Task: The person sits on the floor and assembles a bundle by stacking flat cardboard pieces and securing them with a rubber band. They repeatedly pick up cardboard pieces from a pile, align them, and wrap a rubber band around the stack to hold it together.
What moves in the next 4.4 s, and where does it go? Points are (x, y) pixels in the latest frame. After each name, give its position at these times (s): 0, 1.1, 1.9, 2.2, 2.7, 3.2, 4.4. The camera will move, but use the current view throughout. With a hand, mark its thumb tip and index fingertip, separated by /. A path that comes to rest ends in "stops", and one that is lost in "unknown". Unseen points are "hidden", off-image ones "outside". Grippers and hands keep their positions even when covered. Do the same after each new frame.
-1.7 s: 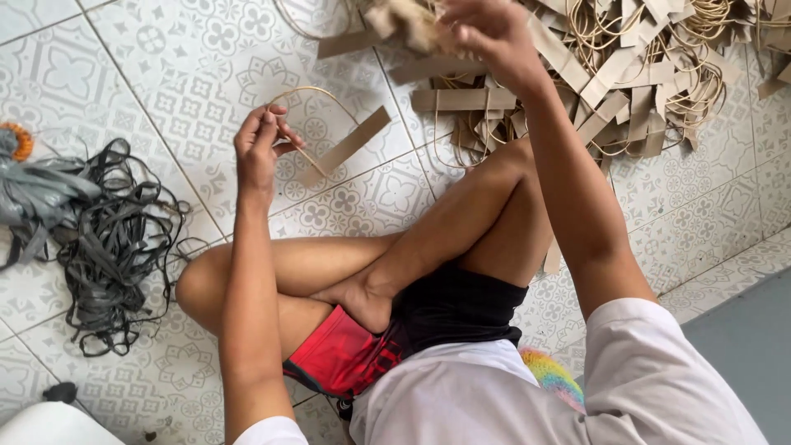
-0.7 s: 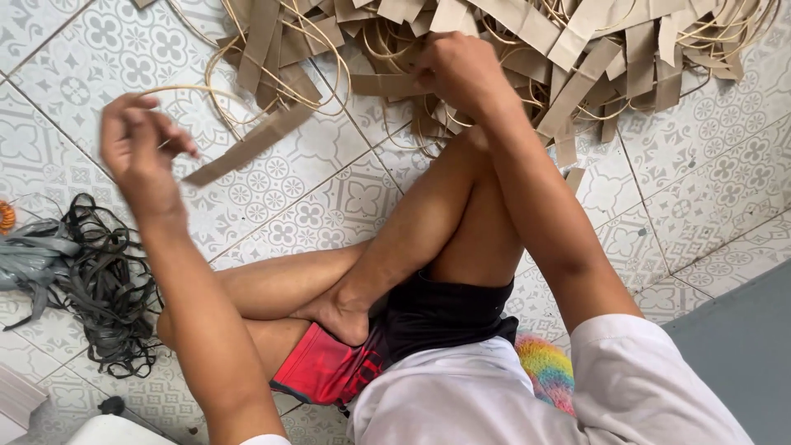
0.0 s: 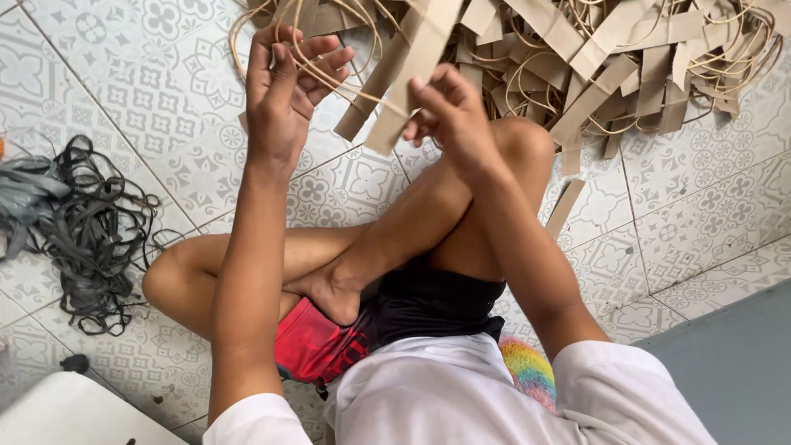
bundle of paper bag handles: (365, 80) (187, 166) (155, 159) (211, 201) (220, 192) (209, 192) (204, 180)
paper handle with cardboard strip: hidden (322, 53) (298, 68) (254, 211) hidden hidden hidden
paper handle with cardboard strip: hidden hidden hidden hidden (301, 63) (344, 60) hidden
left hand: (285, 48)/(298, 42) (87, 153)/(128, 155) (70, 123)/(110, 124) (164, 142)/(229, 138) (152, 159)/(199, 164) (131, 162)/(176, 165) (222, 201)/(236, 222)
right hand: (414, 88)/(420, 94) (344, 61)/(345, 60) (429, 10)/(435, 43) (230, 111)/(221, 128) (317, 95)/(315, 84) (361, 131)/(364, 132) (243, 237)/(255, 196)

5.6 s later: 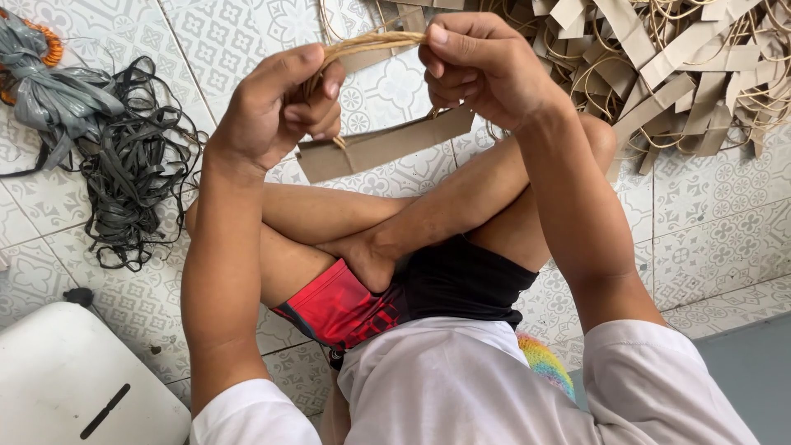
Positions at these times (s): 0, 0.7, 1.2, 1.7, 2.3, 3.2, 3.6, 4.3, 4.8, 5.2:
bundle of paper bag handles: (383, 130) (394, 159) (316, 124) (292, 116) (291, 110) (333, 89) (315, 101) (299, 115) (358, 80) (393, 116)
paper handle with cardboard strip: (356, 58) (356, 58) (356, 58) (349, 40) (366, 67) stops
paper handle with cardboard strip: hidden hidden hidden hidden (424, 7) (389, 42) hidden hidden hidden hidden
paper handle with cardboard strip: hidden hidden hidden (433, 13) (433, 13) (433, 13) (395, 30) (426, 36) (396, 103) hidden
left hand: (317, 52)/(328, 94) (336, 76)/(350, 127) (238, 83)/(258, 113) (190, 75)/(221, 102) (202, 69)/(235, 95) (313, 75)/(345, 92) (228, 68)/(249, 90) (202, 55)/(218, 96) (350, 36)/(376, 75) (379, 77)/(362, 116)
right hand: (426, 35)/(441, 75) (403, 71)/(407, 111) (372, 49)/(362, 29) (368, 44)/(372, 39) (423, 34)/(387, 9) (335, 116)/(332, 106) (435, 18)/(445, 12) (480, 0)/(493, 16) (420, 55)/(419, 60) (390, 96)/(394, 32)

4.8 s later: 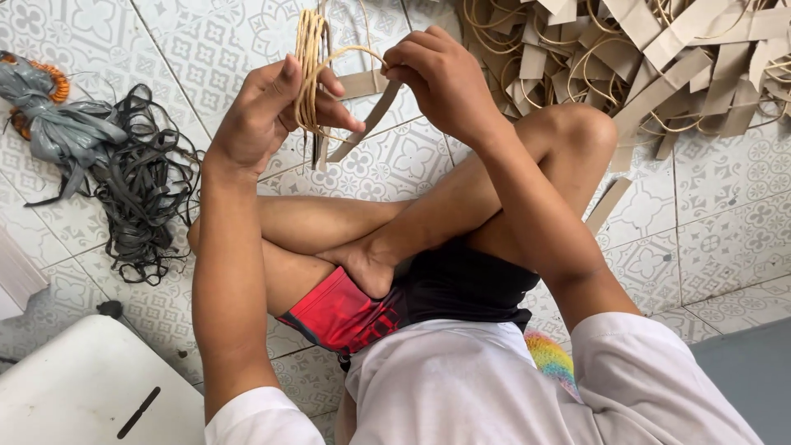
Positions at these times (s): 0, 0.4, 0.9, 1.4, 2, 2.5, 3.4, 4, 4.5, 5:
bundle of paper bag handles: (315, 105) (354, 137) (362, 140) (382, 160) (463, 94) (424, 40) (254, 147) (279, 222) (301, 211) (314, 215)
paper handle with cardboard strip: hidden hidden hidden hidden hidden (636, 4) (342, 152) (287, 241) hidden hidden
left hand: (296, 65)/(337, 95) (333, 101)/(324, 140) (305, 105)/(316, 149) (340, 116)/(359, 153) (398, 53)/(410, 89) (361, 32)/(382, 63) (223, 134)/(268, 140) (220, 169)/(257, 202) (244, 172)/(284, 180) (249, 176)/(299, 166)
right hand: (390, 65)/(389, 70) (349, 117)/(349, 52) (377, 104)/(395, 107) (394, 127)/(418, 136) outside outside (334, 126)/(345, 114) (276, 192)/(267, 126) (299, 145)/(310, 149) (282, 117)/(290, 125)

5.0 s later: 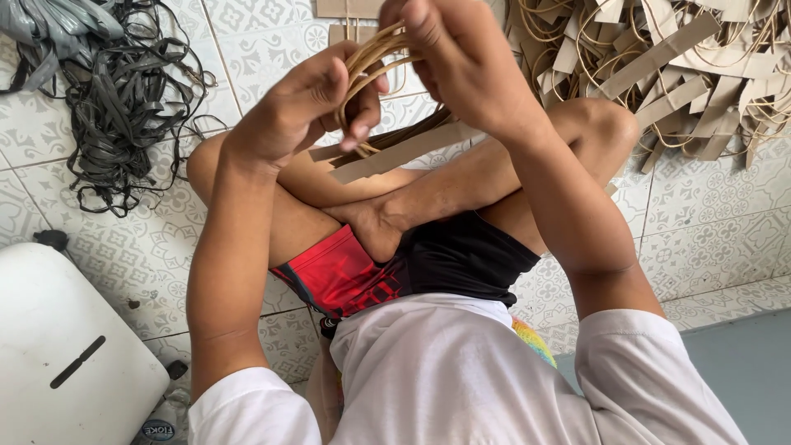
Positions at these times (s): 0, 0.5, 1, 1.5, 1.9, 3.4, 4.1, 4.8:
bundle of paper bag handles: (393, 136) (400, 146) (390, 69) (380, 61) (384, 71) (387, 64) (377, 42) (399, 41)
left hand: (347, 72)/(380, 83) (337, 44)/(397, 107) (329, 1)/(340, 66) (350, 21)/(349, 75) (358, 16)/(366, 78) (372, 48)/outside (375, 24)/outside (377, 56)/outside
right hand: (411, 8)/(385, 33) (382, 31)/(391, 47) (482, 36)/(390, 35) (500, 40)/outside outside outside/(429, 9) (447, 62)/(453, 58) outside/(468, 38)

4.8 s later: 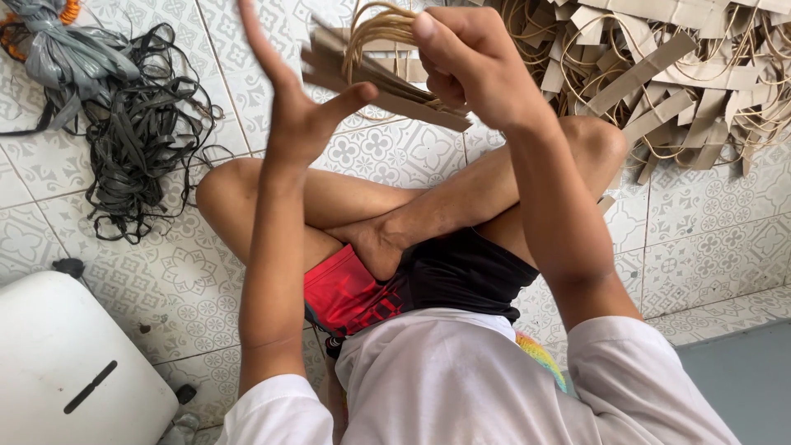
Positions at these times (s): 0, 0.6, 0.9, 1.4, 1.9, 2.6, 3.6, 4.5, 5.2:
bundle of paper bag handles: (386, 77) (325, 92) (283, 88) (270, 86) (362, 131) (377, 117) (295, 111) (395, 172) (409, 155)
paper handle with cardboard strip: (370, 35) (370, 35) (370, 35) (370, 35) (370, 35) (370, 35) (422, 104) hidden hidden
paper handle with cardboard strip: (383, 65) (383, 65) (385, 72) (412, 152) hidden hidden hidden hidden hidden
left hand: (368, 90)/outside (281, 27)/(267, 84) (182, 16)/(201, 80) (193, 22)/(212, 83) (347, 66)/(341, 116) (346, 54)/(325, 104) (221, 43)/(230, 96) (381, 89)/(362, 139) (397, 89)/(373, 122)
right hand: (419, 24)/(449, 71) outside/(379, 1) (385, 129)/(381, 113) (400, 88)/(407, 88) (380, 85)/(389, 78) (402, 71)/(414, 94) (453, 61)/(459, 55) (406, 136)/(405, 120) (428, 86)/(453, 112)

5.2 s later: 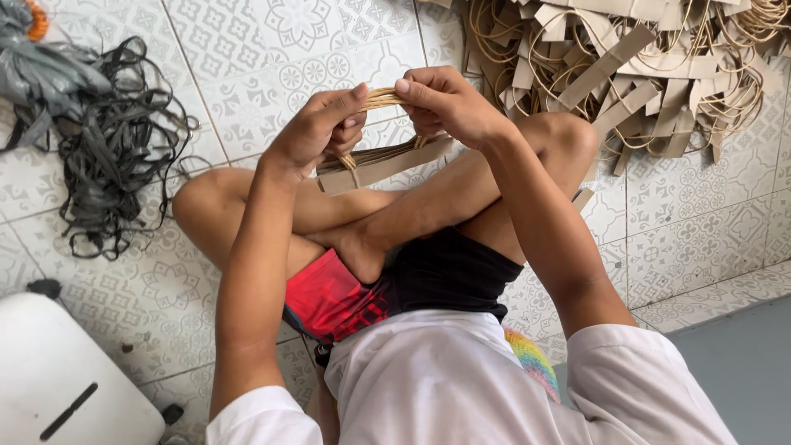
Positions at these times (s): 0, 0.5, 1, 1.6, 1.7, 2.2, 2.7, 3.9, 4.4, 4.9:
bundle of paper bag handles: (383, 155) (339, 122) (266, 98) (364, 167) (362, 163) (373, 199) (372, 162) (303, 139) (298, 141) (311, 145)
paper handle with cardboard strip: outside outside (398, 70) (383, 198) (380, 203) hidden hidden hidden hidden hidden
left hand: (367, 90)/(345, 124) (301, 62)/(293, 102) (203, 31)/(210, 82) (347, 86)/(350, 134) (351, 85)/(353, 132) (378, 148)/(349, 175) (360, 107)/(335, 138) (269, 79)/(271, 115) (248, 85)/(254, 125) (258, 88)/(265, 128)
right hand: (397, 86)/(424, 110) outside outside (420, 124)/(424, 118) (416, 127)/(422, 123) (396, 169)/(413, 166) (383, 108)/(417, 125) outside (530, 50)/(518, 53) outside

